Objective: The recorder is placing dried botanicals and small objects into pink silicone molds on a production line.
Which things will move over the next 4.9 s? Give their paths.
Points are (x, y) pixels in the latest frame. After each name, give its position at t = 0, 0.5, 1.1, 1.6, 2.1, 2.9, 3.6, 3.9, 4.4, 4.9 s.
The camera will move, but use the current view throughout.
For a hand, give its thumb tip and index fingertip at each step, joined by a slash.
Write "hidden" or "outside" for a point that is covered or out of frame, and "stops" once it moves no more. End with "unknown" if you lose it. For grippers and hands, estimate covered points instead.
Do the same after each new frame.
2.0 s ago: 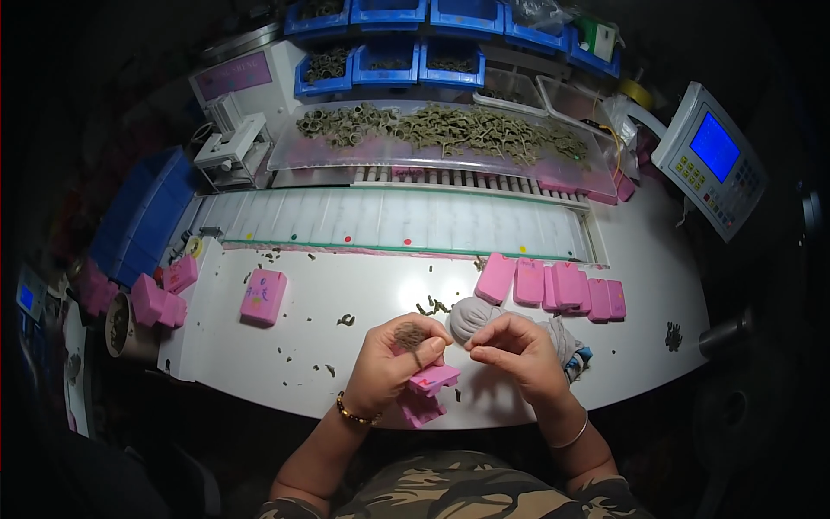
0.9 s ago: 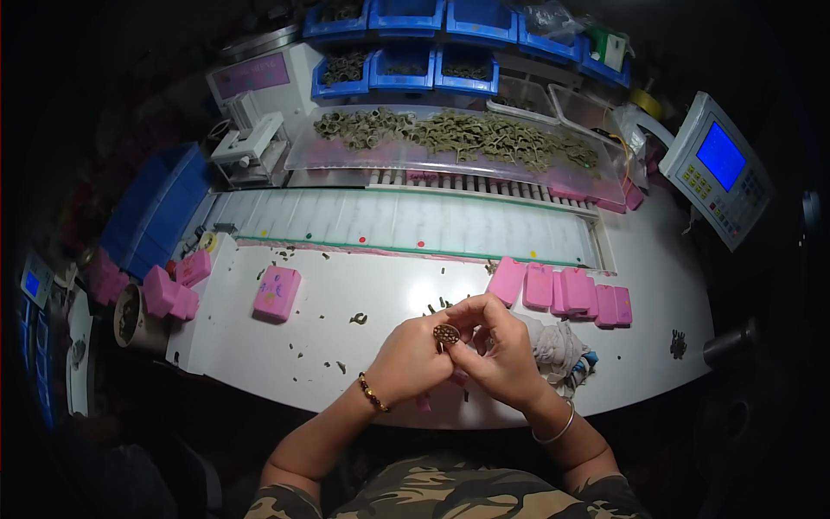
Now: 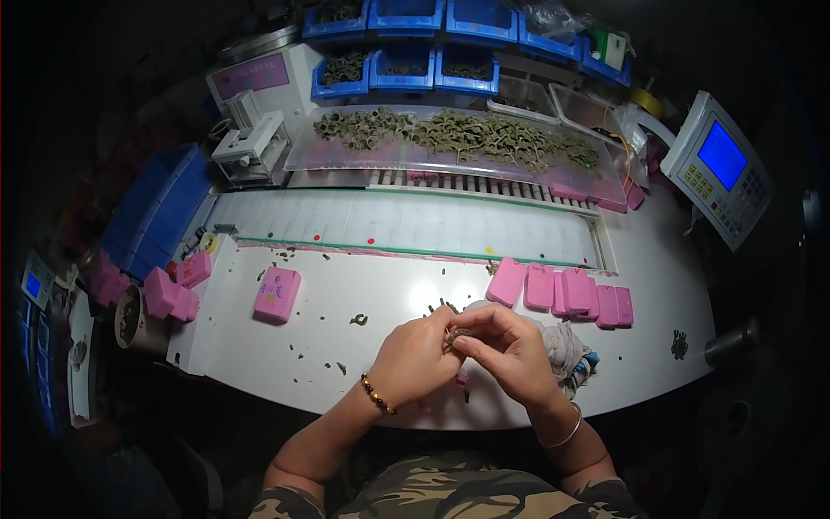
pink silicone mold with orange cavity: (441, 392) (470, 363) (465, 387) (434, 392) (447, 332) (442, 353) (467, 324) (478, 375) (364, 206) (274, 201)
round olive filigree wax piece: (453, 337) (490, 319) (483, 335) hidden hidden hidden hidden hidden hidden hidden
gray cloth powder pouch: (545, 344) (545, 344) (545, 344) (545, 344) (519, 332) (515, 353) (554, 349) stops
left hand: (461, 349)/(455, 326) (464, 331)/(464, 324) (448, 322)/(450, 352) (420, 328)/(427, 353) (397, 287)/(434, 296) (406, 295)/(432, 271) (453, 328)/(453, 305) (456, 399)/(468, 357) (381, 220)/(365, 209) (317, 281)/(281, 248)
right hand: (462, 341)/(458, 320) (483, 325)/(482, 304) (492, 327)/(493, 317) (575, 124)/(577, 126) (520, 350)/(507, 309) (493, 376)/(459, 346) (478, 351)/(482, 303) (493, 371)/(491, 342) (473, 428)/(462, 416) (458, 371)/(453, 341)

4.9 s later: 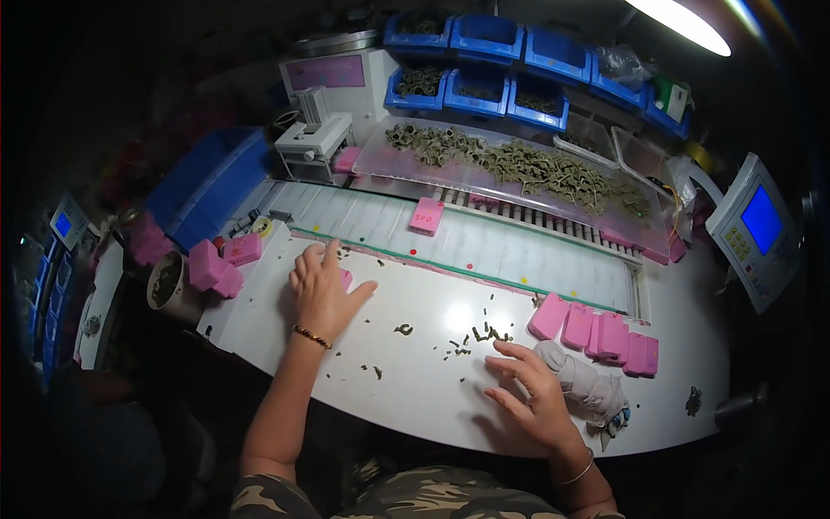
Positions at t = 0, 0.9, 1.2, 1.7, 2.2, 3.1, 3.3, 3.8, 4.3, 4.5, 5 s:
pink silicone mold with green cavity and blue writing: (337, 279) (495, 357) (509, 349) (519, 386) (490, 388) (485, 385) (481, 383) (473, 381) (471, 373) stops
round olive wax pendant with ring border: hidden (504, 361) (510, 349) (500, 363) (488, 378) (479, 390) (475, 389) (473, 396) (472, 389) (472, 389) hidden
left hand: (365, 284)/(335, 245) (482, 391)/(488, 318) (499, 383)/(486, 323) (489, 383)/(493, 343) (474, 353)/(502, 351) (465, 339)/(479, 351) (462, 338)/(479, 341) (453, 334)/(470, 333) (442, 321)/(463, 322) (436, 318)/(455, 317) (441, 323)/(456, 325)
right hand: (488, 393)/(490, 364) (513, 378)/(520, 330) (526, 359)/(534, 317) (522, 377)/(514, 349) (488, 403)/(495, 342) (490, 389)/(496, 379) (488, 391)/(486, 377) (479, 401)/(480, 391) (484, 390)/(484, 381) (481, 391)/(485, 388) (473, 397)/(477, 390)

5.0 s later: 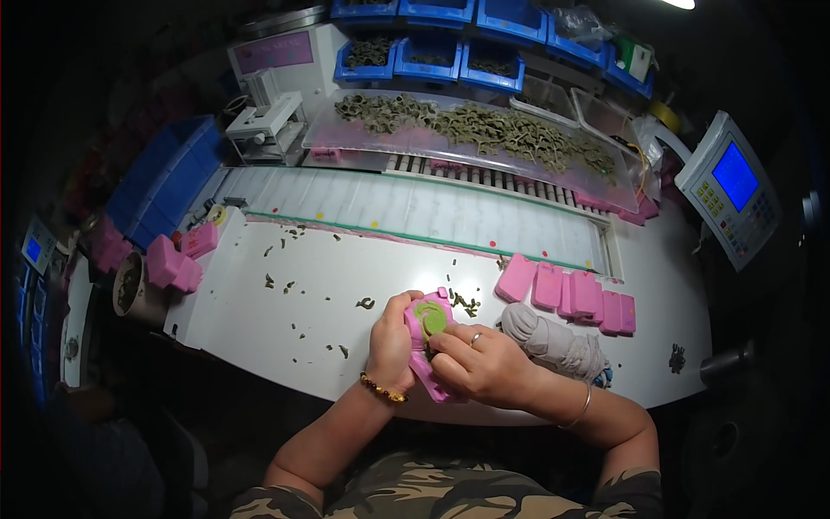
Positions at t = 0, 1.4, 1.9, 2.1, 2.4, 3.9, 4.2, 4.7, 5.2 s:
pink silicone mold with green cavity and blue writing: (433, 345) (447, 344) (446, 335) (447, 338) (448, 345) (459, 348) (462, 353) (469, 342) (485, 402)
round olive wax pendant with ring border: hidden (449, 365) (452, 369) (453, 370) (455, 373) (464, 370) (477, 363) (533, 324) (505, 308)
left hand: (403, 294)/(419, 295) (417, 287)/(433, 291) (416, 282)/(430, 284) (413, 281)/(431, 281) (414, 284)/(433, 288) (425, 280)/(447, 284) (431, 289)/(453, 293) (448, 279)/(466, 294) (500, 353)/(506, 342)
right hand: (444, 369)/(447, 361) (458, 365)/(468, 367) (453, 365)/(449, 349) (453, 360)/(444, 341) (458, 363)/(447, 345) (470, 367)/(470, 358) (466, 364)/(479, 364) (521, 330)/(549, 315) (509, 295)/(508, 282)

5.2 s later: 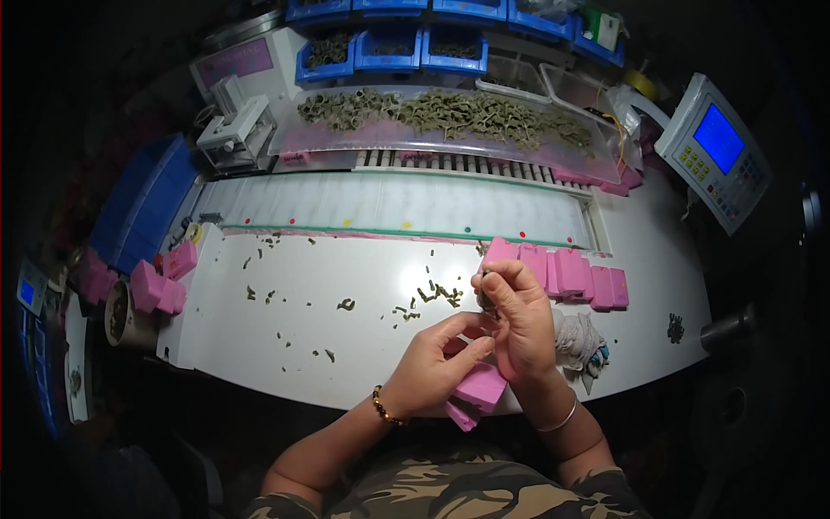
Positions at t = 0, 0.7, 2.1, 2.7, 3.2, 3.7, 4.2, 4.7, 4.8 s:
pink silicone mold with green cavity and blue writing: (476, 393) (467, 374) (448, 381) (446, 378) (446, 372) (456, 371) (366, 330) (367, 277) (427, 311)
round olive wax pendant with ring border: (485, 296) (477, 299) (489, 313) (477, 309) (469, 308) (474, 316) (378, 262) hidden hidden
left hand: (486, 342)/(492, 329) (462, 324)/(476, 325) (453, 319)/(467, 327) (456, 330)/(459, 332) (452, 329)/(448, 331) (459, 341)/(453, 339) (364, 281)/(362, 281) (348, 222)/(365, 219) (413, 258)/(433, 256)
right hand: (488, 281)/(486, 268) (489, 286)/(499, 260) (472, 329)/(478, 292) (475, 333)/(477, 286) (495, 305)/(490, 285) (489, 308)/(488, 290) (507, 300)/(505, 285) (467, 345)/(474, 311) (449, 361)/(451, 327)

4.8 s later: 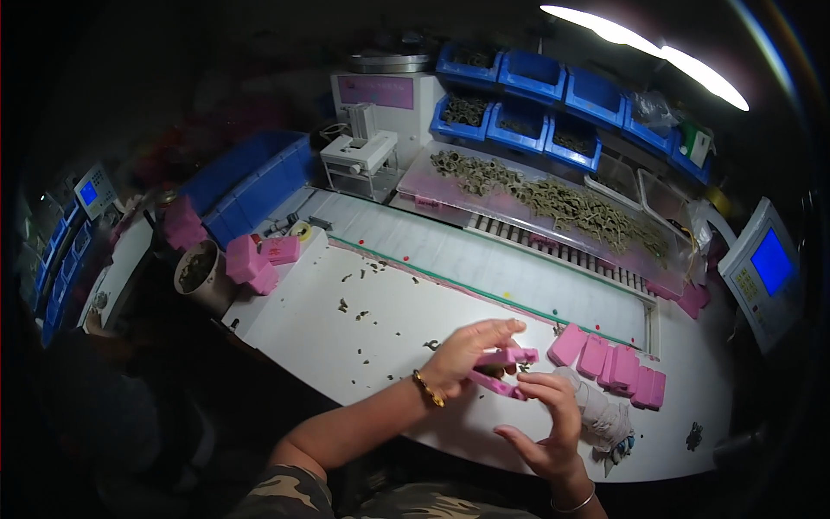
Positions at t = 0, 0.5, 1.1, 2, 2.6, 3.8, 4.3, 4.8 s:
pink silicone mold with green cavity and blue writing: (503, 370) (561, 366) (569, 377) (551, 370) (564, 371) (610, 379) (602, 388) (606, 375)
gray cloth powder pouch: (595, 411) (595, 411) (597, 393) (601, 401) (581, 400) (632, 413) stops
left hand: (508, 323)/(521, 326) (495, 320)/(536, 348) (503, 333)/(537, 366) (479, 336)/(511, 316) (489, 330)/(520, 348) (530, 402)/(539, 385) (525, 404)/(538, 389) (506, 385)/(522, 384)
right hand: (512, 415)/(527, 387) (518, 420)/(510, 399) (588, 410)/(577, 378) (564, 433)/(550, 404) (557, 417)/(534, 394) (541, 416)/(550, 389) (535, 423)/(549, 398) (556, 398)/(547, 378)

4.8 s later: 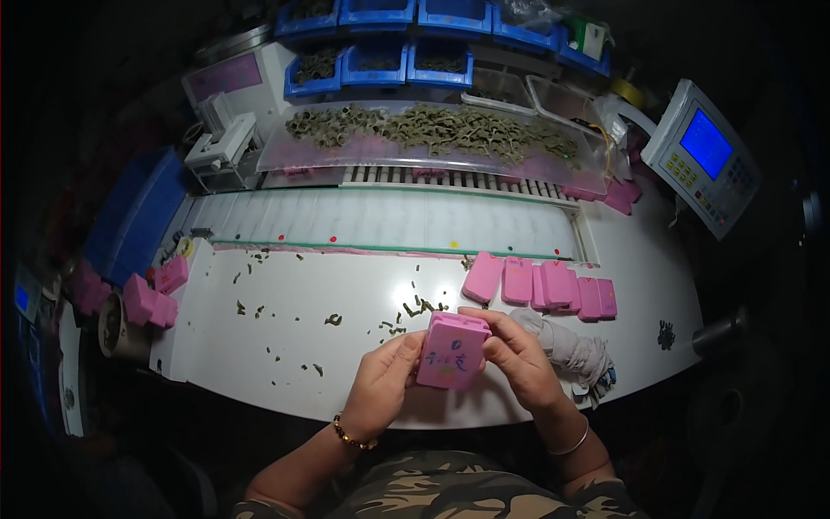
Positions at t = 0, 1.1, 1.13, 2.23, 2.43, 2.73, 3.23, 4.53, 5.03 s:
pink silicone mold with green cavity and blue writing: (453, 352) (295, 216) (282, 209) (226, 198) (226, 198) (226, 198) (226, 198) hidden hidden
row of closed pink silicone molds: (539, 285) (539, 285) (539, 285) (557, 284) (560, 284) (562, 285) (566, 283) (557, 294) (557, 294)
small olive wax scraps: (418, 309) (418, 309) (418, 309) (418, 309) (418, 309) (418, 309) (418, 309) (313, 301) (349, 307)
left hand: (417, 342)/(439, 334) (341, 244)/(320, 222) (315, 232)/(295, 214) (517, 429)/(538, 378) (521, 406)/(538, 357) (509, 391)/(518, 353) (497, 350)/(511, 328) (305, 267)/(276, 240) (300, 269)/(291, 246)
right hand: (479, 342)/(464, 321) (466, 306)/(476, 275) (472, 303)/(484, 269) (511, 298)/(516, 248) (515, 300)/(521, 250) (505, 302)/(508, 254) (520, 299)/(517, 263) (340, 309)/(347, 245) (355, 253)/(344, 239)

